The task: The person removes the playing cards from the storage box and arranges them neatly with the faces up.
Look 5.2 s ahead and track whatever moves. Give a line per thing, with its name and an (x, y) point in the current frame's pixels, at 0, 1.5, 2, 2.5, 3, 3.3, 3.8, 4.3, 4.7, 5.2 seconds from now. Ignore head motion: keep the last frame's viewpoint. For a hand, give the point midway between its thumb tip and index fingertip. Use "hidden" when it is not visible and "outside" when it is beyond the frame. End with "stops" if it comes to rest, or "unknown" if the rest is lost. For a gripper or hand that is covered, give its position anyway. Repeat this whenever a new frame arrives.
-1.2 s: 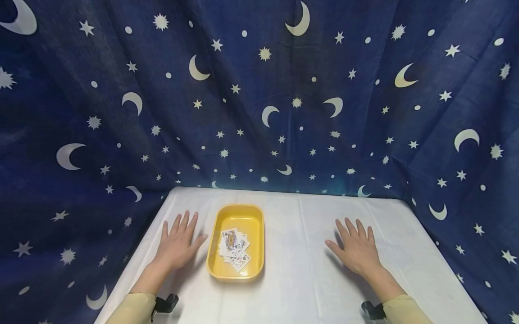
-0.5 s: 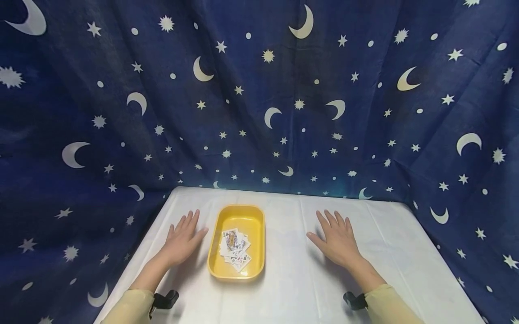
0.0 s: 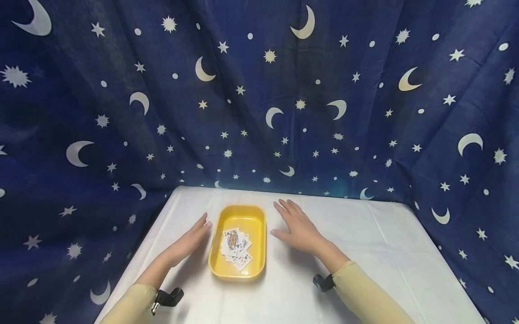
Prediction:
queen of spades playing card: (232, 239) (231, 241) (231, 241) (231, 240) (233, 236) (240, 225) (277, 205) (291, 218) (284, 229) (284, 231)
left hand: (207, 219) (216, 234) stops
right hand: (274, 217) (235, 242) (235, 242) (236, 245) (236, 240) (243, 229) (282, 206) (296, 219) (289, 230) (288, 233)

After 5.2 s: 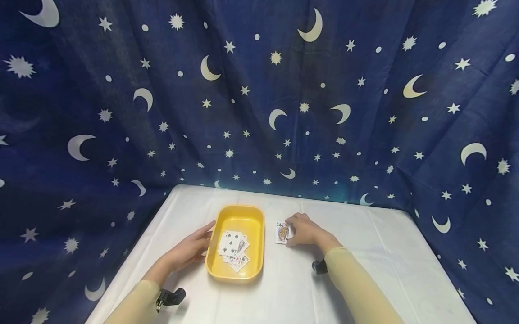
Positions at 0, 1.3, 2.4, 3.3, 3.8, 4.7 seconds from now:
right hand: (287, 235) (287, 236) (280, 217) (238, 234) (234, 245) (234, 247)

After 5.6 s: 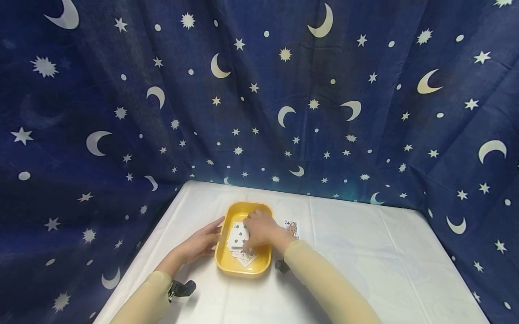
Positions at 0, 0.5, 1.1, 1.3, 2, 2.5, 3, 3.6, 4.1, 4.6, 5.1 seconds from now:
five of spades playing card: (241, 234) (248, 224) (282, 213) (292, 214) (313, 226) (315, 231) stops
right hand: (244, 238) (251, 227) (287, 214) (296, 216) (318, 228) (319, 234) (319, 236) (319, 236) (319, 237) (316, 231) (295, 214)

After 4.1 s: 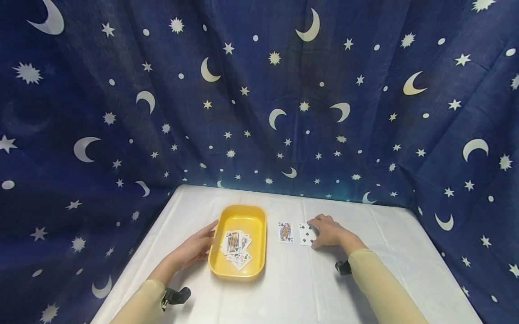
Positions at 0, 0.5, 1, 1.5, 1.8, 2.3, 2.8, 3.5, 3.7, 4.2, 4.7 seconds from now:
right hand: (312, 237) (310, 232) (288, 216) (256, 226) (248, 233) (239, 240) (236, 243) stops

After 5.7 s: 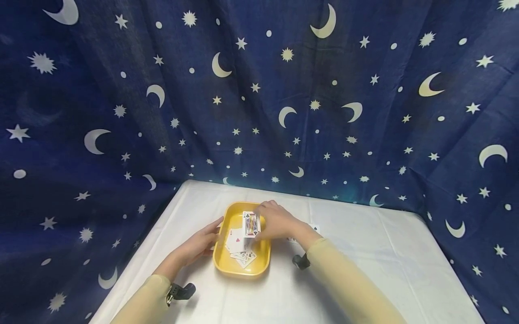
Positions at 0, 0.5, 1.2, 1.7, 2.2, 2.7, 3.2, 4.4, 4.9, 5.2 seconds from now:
king of spades playing card: (251, 224) (280, 215) (318, 226) (333, 234) (336, 238) stops
right hand: (255, 227) (284, 217) (323, 227) (338, 236) (341, 241) (340, 241) (342, 241) (341, 241) (339, 236) (331, 227)

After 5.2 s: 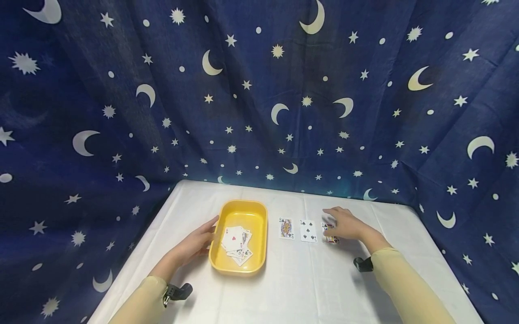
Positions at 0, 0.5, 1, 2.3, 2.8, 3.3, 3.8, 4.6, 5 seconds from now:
right hand: (326, 223) (295, 212) (266, 217) (239, 235) (239, 240) stops

